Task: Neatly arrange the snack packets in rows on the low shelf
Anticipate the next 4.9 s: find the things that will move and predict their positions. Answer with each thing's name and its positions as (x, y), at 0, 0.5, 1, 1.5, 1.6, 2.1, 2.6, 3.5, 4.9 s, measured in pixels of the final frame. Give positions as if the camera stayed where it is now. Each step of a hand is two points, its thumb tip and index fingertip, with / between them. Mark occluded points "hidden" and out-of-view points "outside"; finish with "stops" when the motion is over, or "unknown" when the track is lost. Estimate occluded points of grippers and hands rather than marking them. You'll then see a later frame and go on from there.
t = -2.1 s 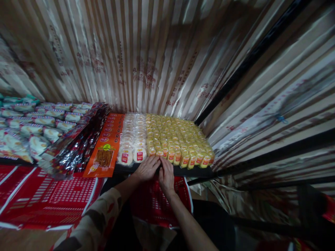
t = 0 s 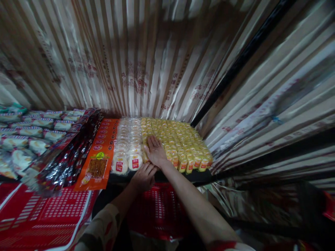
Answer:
right hand: (146, 146)/(150, 138) (155, 148)/(160, 140) (166, 150)/(170, 143) (174, 150)/(177, 145) (174, 150)/(178, 144) (183, 145)/(184, 139) (187, 178)/(185, 170) (183, 176)/(185, 165) (185, 168)/(191, 166)

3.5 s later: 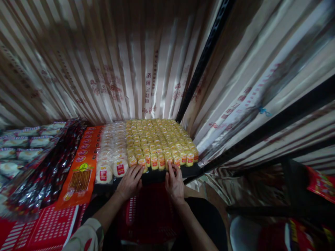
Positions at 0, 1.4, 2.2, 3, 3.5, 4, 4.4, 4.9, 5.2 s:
right hand: (168, 174)/(169, 162) (169, 165)/(176, 163) (170, 166)/(175, 163) (163, 174)/(163, 169) (157, 174)/(153, 164) (155, 174)/(152, 162) (156, 167)/(152, 157) (154, 160)/(151, 151) (154, 159)/(151, 152)

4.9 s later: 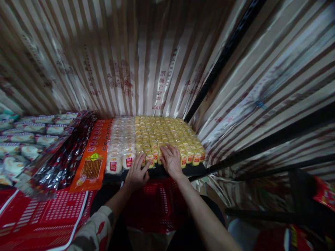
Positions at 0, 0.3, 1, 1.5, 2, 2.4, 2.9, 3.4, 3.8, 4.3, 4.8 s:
left hand: (145, 172)/(150, 161) (145, 172)/(151, 161) (145, 172)/(151, 161) (145, 172)/(151, 161) (146, 173)/(150, 161) (145, 172)/(149, 160) (145, 173)/(148, 160) (137, 183)/(143, 170) (114, 196)/(121, 179) (105, 192)/(109, 174) (104, 179)/(107, 167)
right hand: (163, 156)/(160, 148) (163, 156)/(160, 149) (167, 170)/(163, 161) (180, 165)/(179, 160) (181, 169)/(181, 162) (192, 166)/(196, 160) (191, 171)/(192, 165) (170, 192)/(170, 185) (154, 203)/(154, 194) (128, 204)/(128, 193) (121, 171)/(122, 159)

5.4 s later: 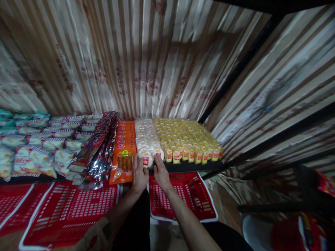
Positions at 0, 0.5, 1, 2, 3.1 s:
left hand: (143, 168)/(144, 157) (144, 163)/(142, 152) (145, 162)/(141, 152) (144, 158)/(139, 148) (144, 157)/(139, 148)

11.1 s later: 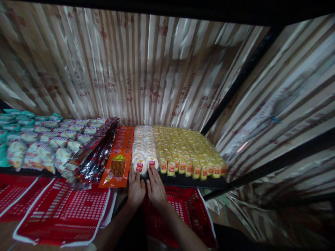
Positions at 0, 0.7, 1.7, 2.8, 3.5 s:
left hand: (140, 180)/(139, 169) (139, 179)/(137, 166) (147, 193)/(149, 185) outside outside
right hand: (149, 181)/(148, 169) (148, 181)/(149, 169) (174, 181)/(172, 170) (141, 210)/(139, 200) outside/(125, 245)

